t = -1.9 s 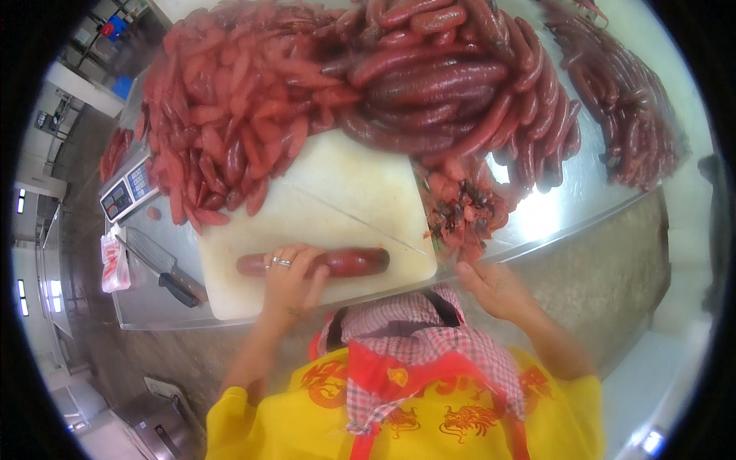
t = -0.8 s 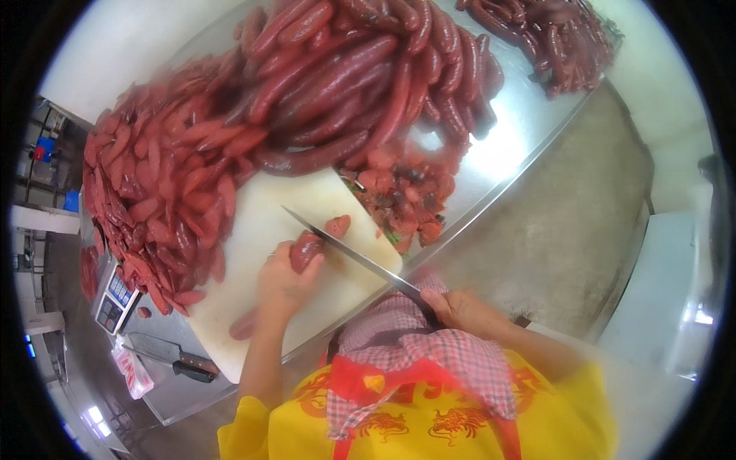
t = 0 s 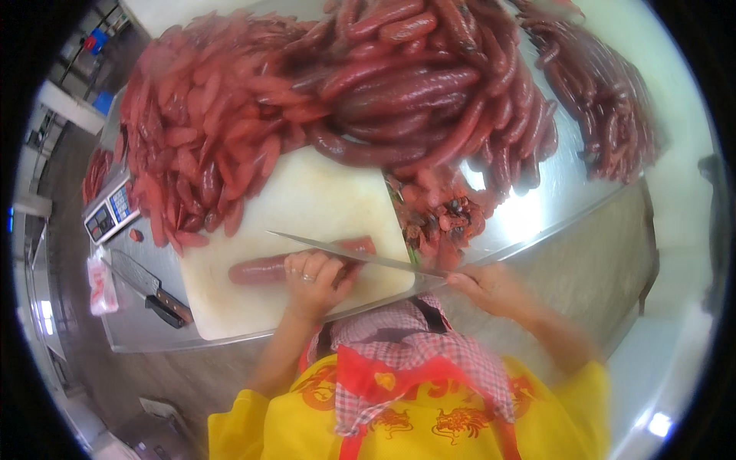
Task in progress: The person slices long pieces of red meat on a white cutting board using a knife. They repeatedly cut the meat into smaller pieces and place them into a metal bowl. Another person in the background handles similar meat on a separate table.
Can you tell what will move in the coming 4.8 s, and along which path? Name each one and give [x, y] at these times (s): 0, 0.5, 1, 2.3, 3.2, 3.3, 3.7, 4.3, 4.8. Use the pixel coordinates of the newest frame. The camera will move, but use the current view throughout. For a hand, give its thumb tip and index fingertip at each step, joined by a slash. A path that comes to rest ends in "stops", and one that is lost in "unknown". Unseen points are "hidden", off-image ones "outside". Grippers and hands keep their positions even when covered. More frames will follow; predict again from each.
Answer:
long knife with wooden handle: [368, 258] [330, 246] [357, 260] [312, 257] [323, 272] [340, 280] [282, 257] [264, 256] [282, 265]
long red sausage: [297, 266] [297, 264] [292, 265] [283, 265] [276, 263] [276, 263] [279, 262] stops
left hand: [353, 271]/[344, 265] [352, 270]/[341, 269] [351, 272]/[340, 265] [325, 277]/[312, 267] [290, 280]/[279, 272] [289, 282]/[280, 273] [286, 282]/[276, 274] [276, 283]/[266, 276] [274, 286]/[264, 277]
right hand: [453, 279]/[466, 285] [389, 256]/[414, 258] [432, 276]/[459, 281] [373, 280]/[403, 282] [397, 289]/[429, 302] [422, 309]/[453, 314] [358, 286]/[339, 264] [334, 283]/[324, 266] [343, 292]/[336, 277]

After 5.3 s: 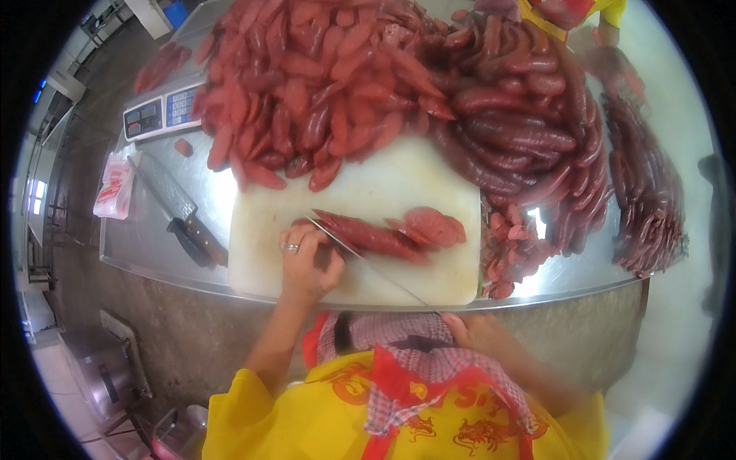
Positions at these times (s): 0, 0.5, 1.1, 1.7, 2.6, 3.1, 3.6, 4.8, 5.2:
long knife with wooden handle: [385, 276] [378, 274] [391, 271] [464, 294] [472, 130] [496, 198] [449, 285] hidden hidden
long red sausage: [362, 236] [359, 236] [364, 232] [403, 227] hidden hidden hidden hidden hidden
left hand: [331, 252]/[327, 240] [318, 248]/[313, 239] [301, 233]/[292, 220] [417, 234]/[375, 195] outside [420, 215]/[438, 195] outside [485, 286]/[477, 277] [595, 307]/[594, 300]
right hand: [443, 317]/[449, 322] [450, 320]/[453, 322] [456, 289]/[472, 321] [487, 294]/[488, 337] [501, 184]/[479, 229] [519, 269]/[507, 289] [483, 323]/[480, 334] [466, 410]/[458, 413] [570, 374]/[564, 374]

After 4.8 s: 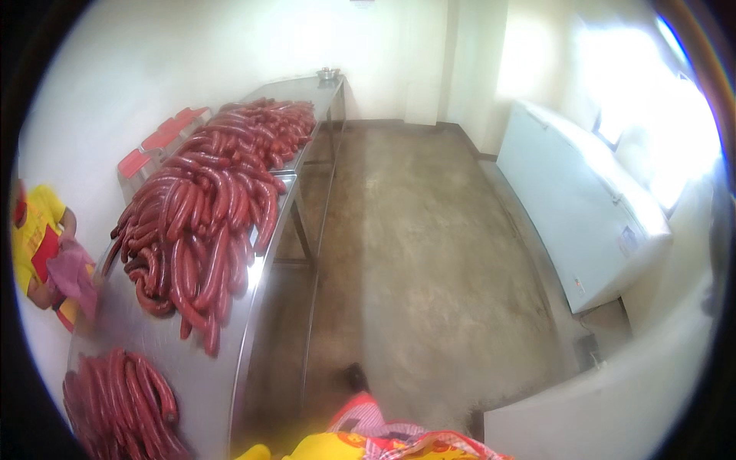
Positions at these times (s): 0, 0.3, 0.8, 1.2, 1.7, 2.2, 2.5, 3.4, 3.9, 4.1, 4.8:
dark red-handled scissors: hidden hidden hidden hidden [326, 68] [326, 68] [326, 68] [323, 71] [339, 65] [339, 61] [339, 70]
left hand: [297, 448]/[291, 449] [337, 277]/[332, 275] [320, 261]/[313, 268] [331, 221]/[326, 228] [348, 133]/[346, 137] [345, 100]/[344, 102] [338, 83]/[337, 85] [324, 71]/[320, 70] [333, 65]/[330, 65] [334, 70]/[332, 70] [325, 57]/[323, 59]
right hand: [465, 438]/[468, 446] [433, 302]/[433, 312] [444, 274]/[447, 281] [419, 177]/[421, 182] [422, 170]/[423, 173] [364, 84]/[365, 86] [344, 70]/[343, 70] [341, 68]/[338, 67] [338, 63]/[335, 65] [339, 60]/[335, 61] [340, 70]/[340, 72]

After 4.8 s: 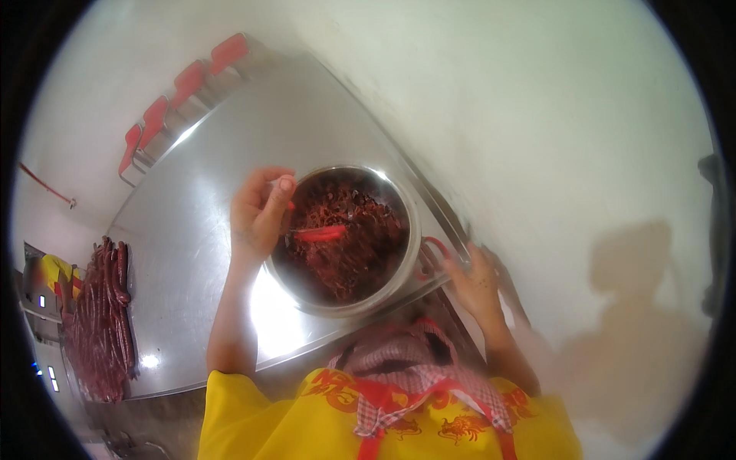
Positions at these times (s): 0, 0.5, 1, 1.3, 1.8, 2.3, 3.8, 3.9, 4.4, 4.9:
metal bowl of meat scraps: [342, 239] [342, 239] [347, 248] [283, 325] outside outside [104, 422] [103, 419] [92, 392] [91, 392]
dark red-handled scissors: [429, 260] [429, 260] [440, 259] [409, 243] hidden hidden hidden hidden hidden hidden
bright red-handled scissors: [308, 231] [487, 238] [463, 236] [427, 222] hidden hidden hidden hidden hidden hidden
left hand: [295, 179]/[294, 174] [301, 229]/[265, 203] [320, 323]/[323, 318] [303, 411]/[302, 395] outside outside [116, 436]/[116, 434] [113, 430]/[113, 428] [98, 400]/[99, 400] [93, 401]/[94, 399]
right hand: [442, 258]/[457, 241] [462, 261]/[464, 244] [441, 243]/[439, 241] [410, 241]/[414, 236] [300, 405]/[306, 396] [217, 415]/[220, 409] [147, 415]/[150, 414] [149, 415]/[152, 415] [151, 410]/[153, 413] [140, 407]/[143, 409]

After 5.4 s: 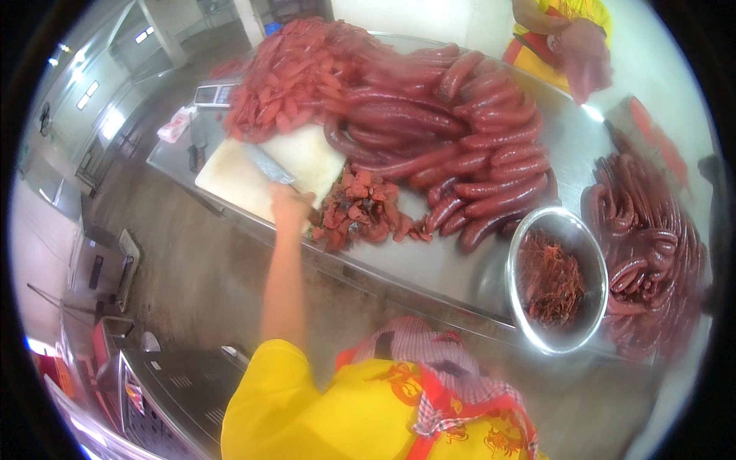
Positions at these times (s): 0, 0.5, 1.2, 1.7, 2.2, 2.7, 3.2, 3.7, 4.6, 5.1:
handful of sausage scraps: [361, 195] [371, 196] [369, 186] [570, 253] [560, 276] [552, 272] stops
left hand: [313, 193]/[283, 187] [402, 210]/[375, 176] [378, 188]/[378, 172] [564, 269]/[580, 249] [556, 279]/[565, 270] [360, 213]/[329, 204] [377, 168]/[356, 167] [373, 198]/[366, 200] [360, 200]/[353, 201] [354, 201]/[346, 205]
right hand: [476, 359]/[476, 360] [459, 392]/[463, 388] [477, 386]/[474, 392] [474, 404]/[473, 407] [477, 391]/[475, 395] [482, 376]/[480, 379] [486, 369]/[485, 372] [479, 381]/[480, 384] [482, 377]/[479, 385] [473, 384]/[476, 389]

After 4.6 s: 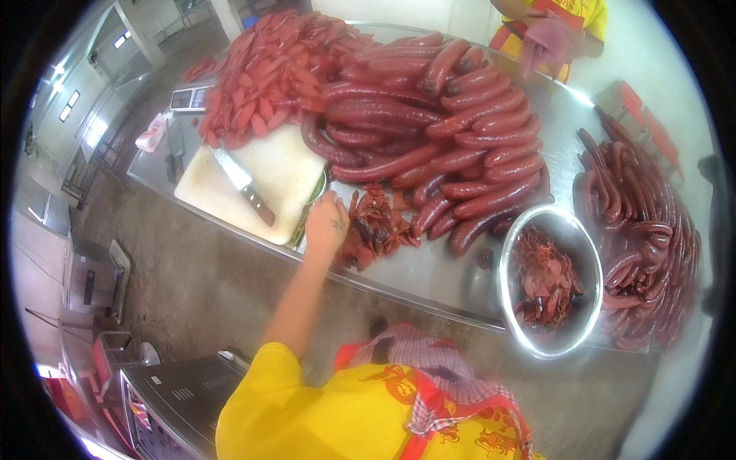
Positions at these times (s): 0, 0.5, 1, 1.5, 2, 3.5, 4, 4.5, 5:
long dark red sausage: [388, 168] [388, 168] [388, 168] [388, 168] [388, 168] [361, 203] [405, 109] [455, 61] [478, 60]
left hand: [340, 205]/[332, 205] [333, 205]/[325, 209] [331, 174]/[329, 166] [347, 199]/[339, 206] [383, 186]/[376, 185] [329, 211]/[344, 192] [373, 131]/[374, 102] [458, 70]/[472, 55] [399, 228]/[385, 170]
right hand: [476, 370]/[474, 378] [467, 376]/[471, 382] [473, 371]/[473, 377] [473, 375]/[471, 381] [466, 380]/[470, 382] [474, 379]/[472, 385] [470, 378]/[469, 383] [455, 406]/[452, 411] [470, 388]/[466, 392]

